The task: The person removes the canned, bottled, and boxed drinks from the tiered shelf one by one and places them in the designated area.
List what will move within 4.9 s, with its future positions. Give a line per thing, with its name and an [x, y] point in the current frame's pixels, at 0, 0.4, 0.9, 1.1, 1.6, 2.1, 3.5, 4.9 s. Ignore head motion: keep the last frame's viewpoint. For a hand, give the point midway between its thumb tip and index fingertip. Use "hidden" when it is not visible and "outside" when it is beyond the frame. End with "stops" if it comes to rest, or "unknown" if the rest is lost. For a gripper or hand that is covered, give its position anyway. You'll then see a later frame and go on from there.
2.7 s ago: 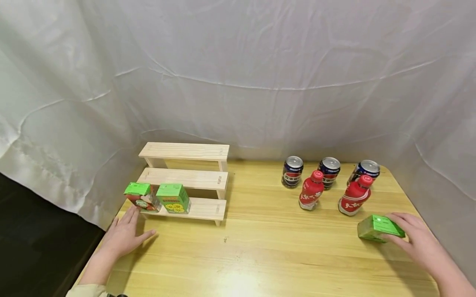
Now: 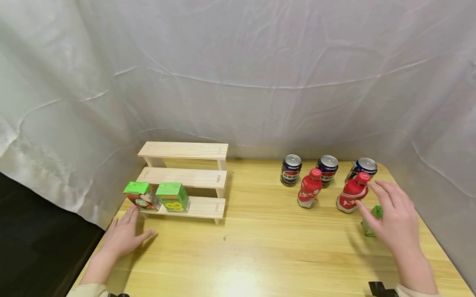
right hand: [364, 194] [330, 187] [273, 195] [254, 200] [229, 203] [208, 201] [172, 190] [178, 194]

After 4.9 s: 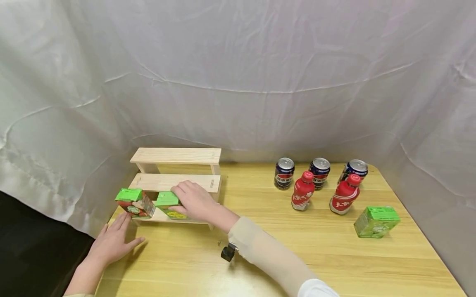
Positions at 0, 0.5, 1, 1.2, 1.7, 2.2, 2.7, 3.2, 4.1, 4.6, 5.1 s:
green and yellow juice box: [170, 205] [182, 203] [200, 202] [208, 203] [235, 203] [265, 204] [292, 212] [314, 215] [336, 219] stops
right hand: [171, 199] [183, 198] [201, 198] [210, 198] [236, 199] [265, 202] [292, 211] [315, 215] [337, 215] [340, 213] [339, 211]

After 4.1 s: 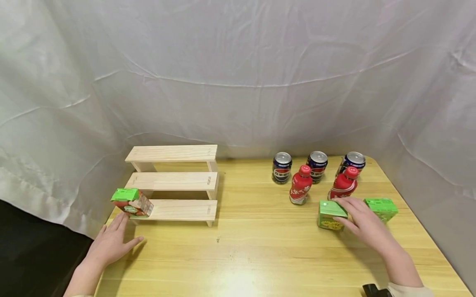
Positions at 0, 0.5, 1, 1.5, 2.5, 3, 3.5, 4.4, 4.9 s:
right hand: [335, 209] [338, 206] [337, 205] [334, 202] [290, 196] [251, 200] [215, 203] [164, 200] [146, 195]

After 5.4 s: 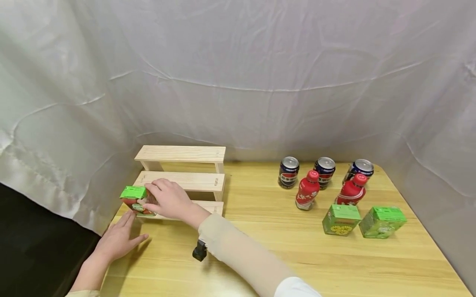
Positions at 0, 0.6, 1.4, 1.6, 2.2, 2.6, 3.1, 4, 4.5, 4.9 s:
green and red juice box: [137, 200] [134, 198] [134, 199] [134, 200] [141, 202] [147, 202] [158, 201] [186, 202] [202, 205] [219, 206]
right hand: [146, 195] [135, 195] [137, 195] [137, 196] [145, 198] [151, 198] [162, 198] [187, 200] [204, 202] [220, 204]

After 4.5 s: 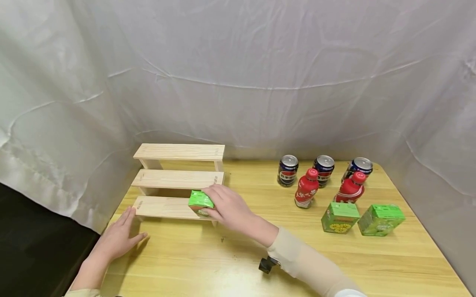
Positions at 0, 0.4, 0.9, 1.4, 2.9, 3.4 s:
green and red juice box: [201, 203] [218, 204] [237, 207] [258, 207] [293, 215] hidden
right hand: [203, 200] [219, 202] [237, 205] [259, 206] [293, 211] unknown

